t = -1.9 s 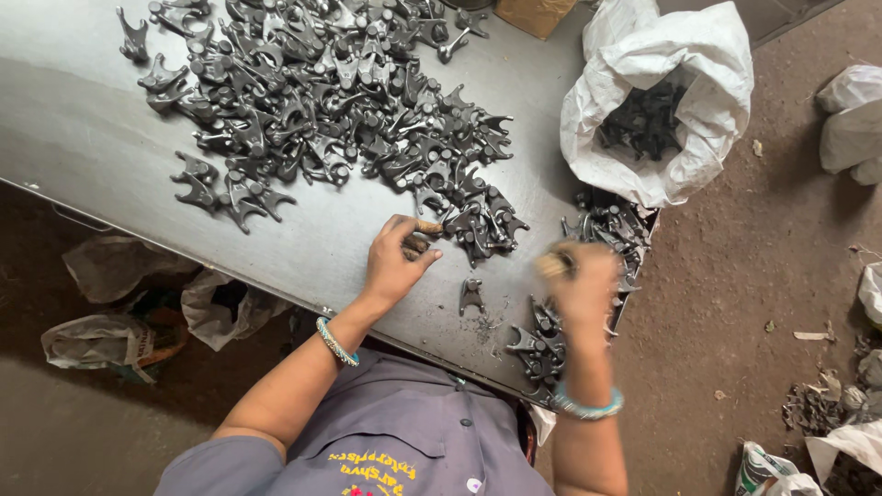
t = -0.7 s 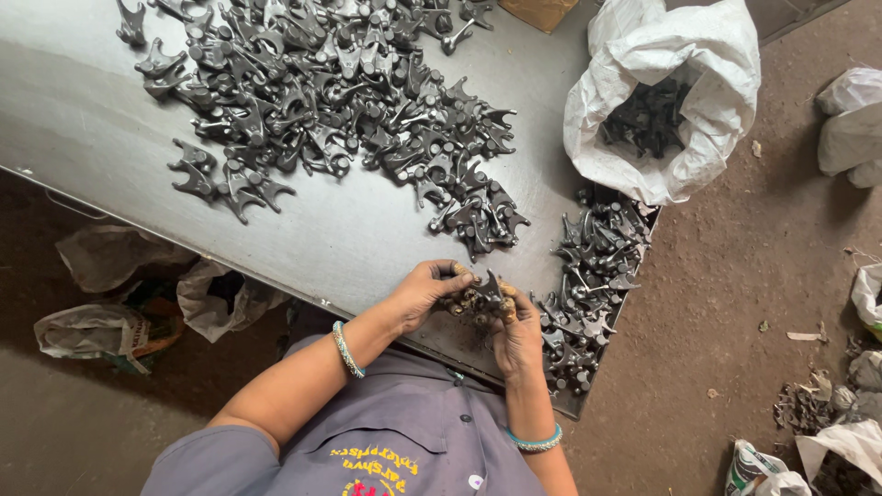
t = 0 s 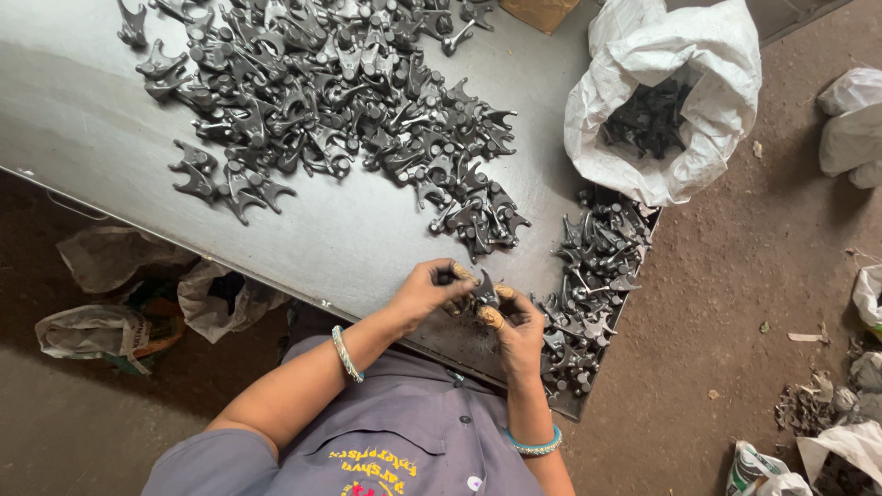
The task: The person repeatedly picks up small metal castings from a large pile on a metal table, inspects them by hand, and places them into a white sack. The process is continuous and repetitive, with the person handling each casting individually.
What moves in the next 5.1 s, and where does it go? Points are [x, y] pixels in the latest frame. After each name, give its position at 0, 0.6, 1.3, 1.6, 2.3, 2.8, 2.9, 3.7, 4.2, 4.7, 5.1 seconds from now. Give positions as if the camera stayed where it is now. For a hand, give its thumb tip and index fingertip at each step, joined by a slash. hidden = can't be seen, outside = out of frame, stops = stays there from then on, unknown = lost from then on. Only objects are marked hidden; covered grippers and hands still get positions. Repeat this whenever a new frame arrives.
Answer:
dark metal fork casting: [484, 291] [397, 92] [405, 142] [407, 235] hidden hidden hidden hidden hidden hidden hidden
dark metal fork casting: hidden hidden [477, 282] [480, 289] [492, 292] [478, 299] [477, 297] [419, 270] hidden hidden hidden
dark metal fork casting: hidden hidden [463, 270] [462, 274] [493, 264] [493, 264] [493, 264] [476, 282] [492, 306] [484, 300] [427, 228]
left hand: [472, 288]/[468, 285] [417, 100]/[401, 100] [430, 147]/[429, 135] [432, 240]/[430, 225] [468, 278]/[470, 267] [456, 260]/[474, 278] [458, 261]/[475, 276] [432, 233]/[439, 241] [480, 293]/[468, 290] [475, 279]/[472, 292] [452, 230]/[454, 218]
right hand: [483, 311]/[491, 287] [468, 259]/[477, 231] [477, 304]/[480, 284] [471, 308]/[496, 286] [506, 302]/[500, 288] [474, 315]/[499, 294] [473, 312]/[497, 293] [497, 303]/[513, 280] [519, 294]/[502, 295] [505, 298]/[493, 293] [456, 273]/[488, 263]

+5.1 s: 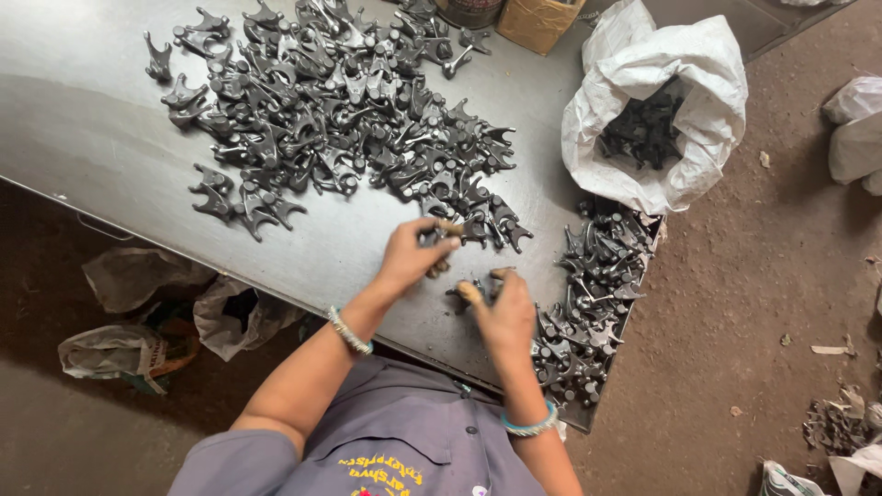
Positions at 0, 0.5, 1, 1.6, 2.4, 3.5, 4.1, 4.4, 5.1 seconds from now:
dark metal fork casting: [478, 291] [489, 299] [487, 296] [446, 313] [450, 279] hidden hidden hidden hidden
dark metal fork casting: hidden [470, 265] [475, 258] [475, 258] [502, 301] [439, 310] [427, 297] [434, 298] hidden
dark metal fork casting: hidden hidden hidden hidden hidden [490, 280] [493, 290] [503, 289] [462, 305]
left hand: [457, 244]/[459, 233] [476, 270]/[474, 254] [477, 306]/[473, 302] [457, 271]/[468, 298] [467, 297]/[478, 281] [449, 276]/[467, 295] [437, 266]/[458, 284] [449, 273]/[462, 285] [463, 284]/[470, 292]
right hand: [462, 286]/[494, 275] [497, 306]/[504, 286] [515, 313]/[519, 290] [480, 310]/[488, 298] [524, 317]/[529, 284] [482, 293]/[495, 269] [495, 306]/[517, 284] [528, 294]/[513, 283] [485, 289]/[487, 283]

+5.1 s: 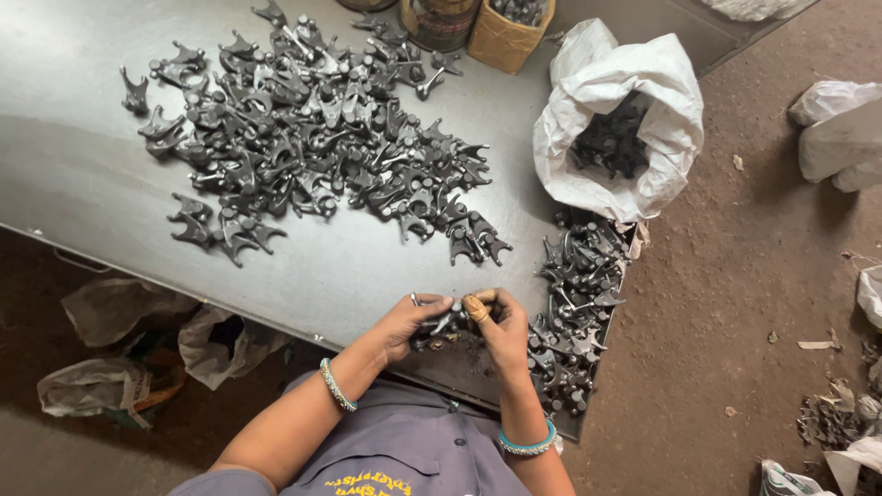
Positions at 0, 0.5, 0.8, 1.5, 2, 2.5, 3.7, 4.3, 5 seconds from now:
dark metal fork casting: [449, 320] [551, 213] hidden hidden hidden hidden hidden hidden hidden
dark metal fork casting: hidden hidden hidden [460, 270] [467, 298] [492, 298] [477, 305] hidden hidden
dark metal fork casting: [260, 234] [260, 234] [260, 234] [268, 232] [330, 232] [408, 270] [427, 272] stops
dark metal fork casting: [234, 244] [234, 244] [234, 244] [241, 242] [329, 274] [416, 309] [392, 309] [420, 316] [436, 304]
left hand: [449, 299]/[457, 306] [568, 159]/[572, 180] [562, 189]/[565, 154] [267, 251]/[210, 153] [337, 285]/[283, 223] [412, 316]/[391, 255] [460, 290]/[474, 292] [413, 301]/[393, 256] [417, 312]/[394, 281]
right hand: [471, 302]/[473, 297] [516, 295]/[527, 279] [494, 292]/[500, 280] [452, 303]/[457, 287] [459, 313]/[479, 298] [515, 304]/[502, 293] [490, 320]/[488, 307] [478, 256]/[485, 226] [450, 299]/[454, 283]

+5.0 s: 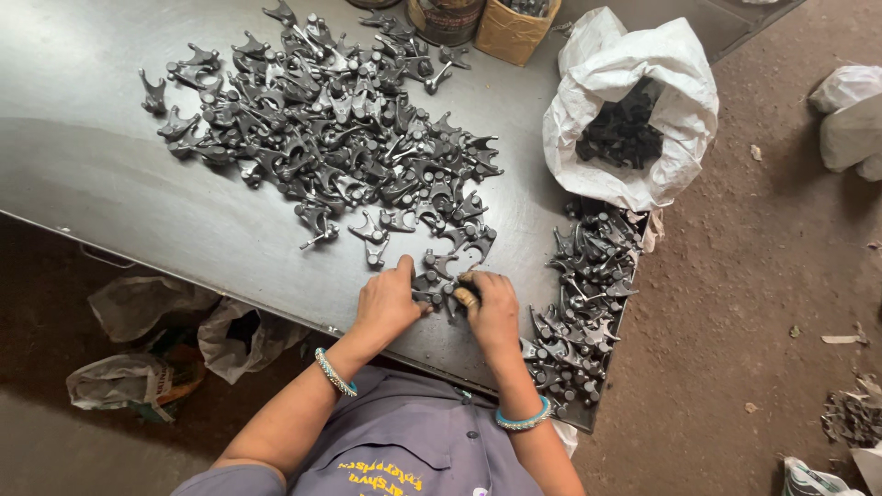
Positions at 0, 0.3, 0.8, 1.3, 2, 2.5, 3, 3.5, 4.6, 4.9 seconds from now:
dark metal fork casting: [448, 298] [479, 305] [477, 306] [482, 296] [483, 294] [432, 287] hidden hidden hidden hidden
dark metal fork casting: [425, 285] [433, 297] [439, 283] hidden hidden [474, 305] [501, 306] [506, 314] [498, 310] [459, 321]
left hand: [429, 306]/[406, 275] [439, 307]/[413, 277] [451, 299]/[429, 276] [469, 299]/[468, 297] [466, 288]/[478, 301] [451, 274]/[451, 272] [443, 304]/[428, 285] [476, 290]/[467, 299] [480, 301]/[476, 304] [449, 277]/[473, 302]
right hand: [461, 292]/[466, 276] [494, 298]/[489, 280] [489, 288]/[499, 275] [502, 307]/[510, 277] [498, 302]/[499, 282] [480, 318]/[495, 295] [481, 314]/[501, 294] [517, 313]/[520, 292] [514, 315]/[516, 301] [481, 327]/[485, 313]

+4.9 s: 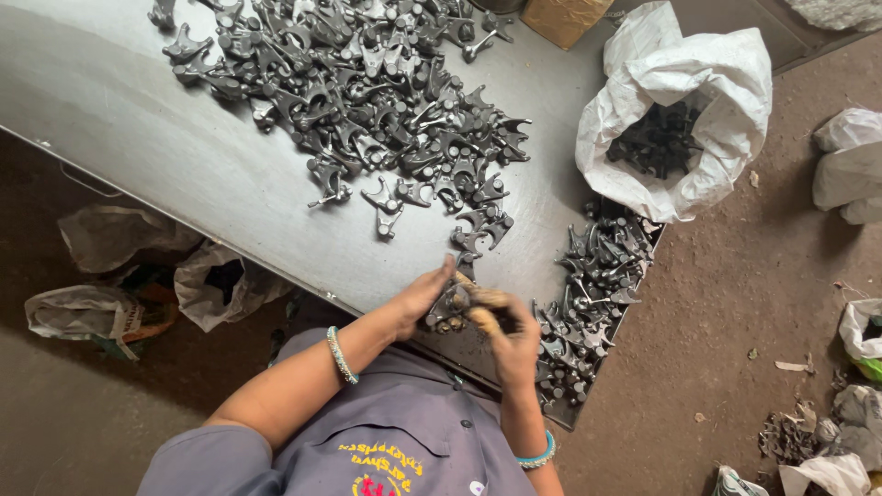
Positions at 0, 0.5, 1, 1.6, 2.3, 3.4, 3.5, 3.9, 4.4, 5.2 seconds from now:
dark metal fork casting: [452, 303] [510, 219] hidden hidden hidden hidden hidden hidden hidden hidden
dark metal fork casting: [163, 14] [163, 14] [163, 14] [163, 14] outside hidden hidden hidden hidden hidden
large pile of metal castings: [353, 80] [353, 80] [353, 80] [385, 106] [412, 113] [444, 138] [441, 137] [426, 145] [434, 129] [441, 122]
dark metal fork casting: hidden hidden hidden hidden hidden hidden hidden hidden [430, 268] [474, 300]
left hand: [450, 258]/[469, 287] [513, 165]/[536, 190] [470, 160]/[467, 133] [380, 133]/[335, 93] [280, 9]/outside [431, 127]/[421, 88] [397, 94]/[383, 63] [303, 225]/[286, 122] [411, 257]/[377, 168] [464, 286]/[469, 280]
right hand: [476, 313]/[482, 300] [434, 285]/[455, 258] [432, 284]/[444, 258] [458, 274]/[466, 249] [462, 264]/[478, 237] [467, 259]/[477, 234] [470, 259]/[481, 234] [412, 297]/[403, 279] [427, 276]/[426, 254] [492, 307]/[500, 278]

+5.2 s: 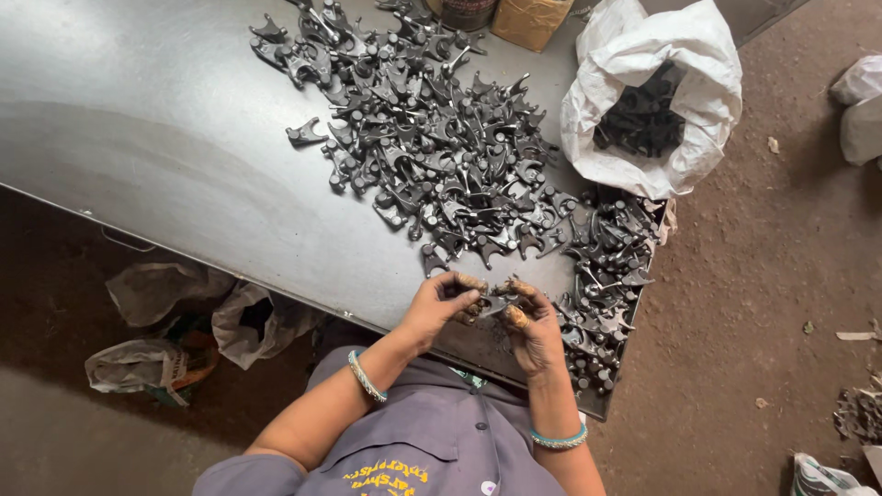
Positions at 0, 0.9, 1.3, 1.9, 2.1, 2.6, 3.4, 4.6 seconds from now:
dark metal fork casting: [491, 303] [458, 305] [443, 291] [435, 301] [444, 302] [449, 311] [448, 309] [435, 302]
dark metal fork casting: hidden hidden [490, 283] [482, 316] [486, 316] [507, 307] [490, 306] [602, 283]
left hand: [479, 291]/[483, 284] [485, 300]/[481, 300] [476, 298]/[464, 284] [454, 287]/[448, 285] [461, 285]/[455, 285] [464, 290]/[465, 302] [473, 302]/[471, 303] [458, 295]/[451, 297]
right hand: [510, 308]/[514, 279] [513, 218]/[572, 177] [490, 256]/[523, 222] [484, 332]/[492, 313] [482, 329]/[495, 318] [528, 297]/[516, 300] [512, 313]/[505, 304] [582, 270]/[598, 258]

